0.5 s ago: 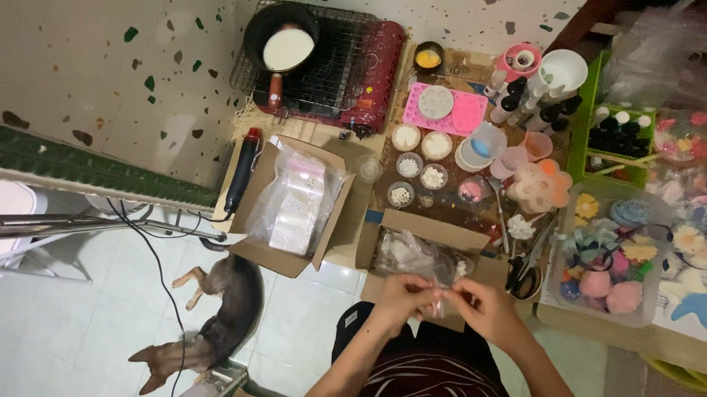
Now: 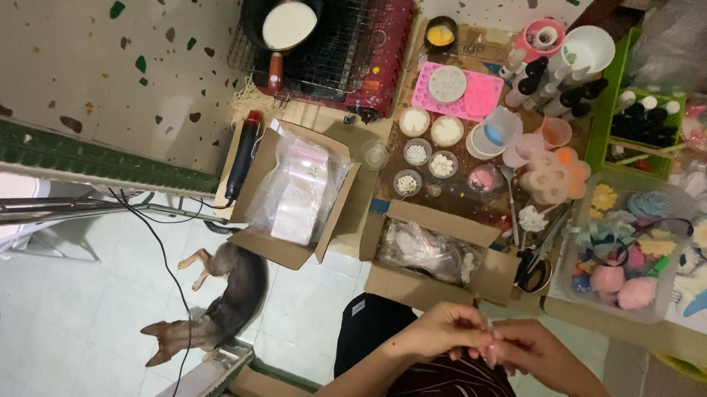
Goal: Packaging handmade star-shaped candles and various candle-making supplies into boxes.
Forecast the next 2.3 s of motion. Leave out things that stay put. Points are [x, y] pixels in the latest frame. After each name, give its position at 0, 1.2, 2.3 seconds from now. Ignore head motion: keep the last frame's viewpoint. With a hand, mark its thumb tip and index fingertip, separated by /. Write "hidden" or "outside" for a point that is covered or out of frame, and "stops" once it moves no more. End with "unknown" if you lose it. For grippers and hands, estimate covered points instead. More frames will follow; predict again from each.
small clear plastic bag with pink candle: [488, 342] [453, 182] [418, 182]
left hand: [485, 336]/[485, 340] [378, 235]/[374, 252] [368, 277]/[367, 289]
right hand: [493, 341]/[484, 354] [446, 196]/[442, 171] [420, 190]/[417, 173]

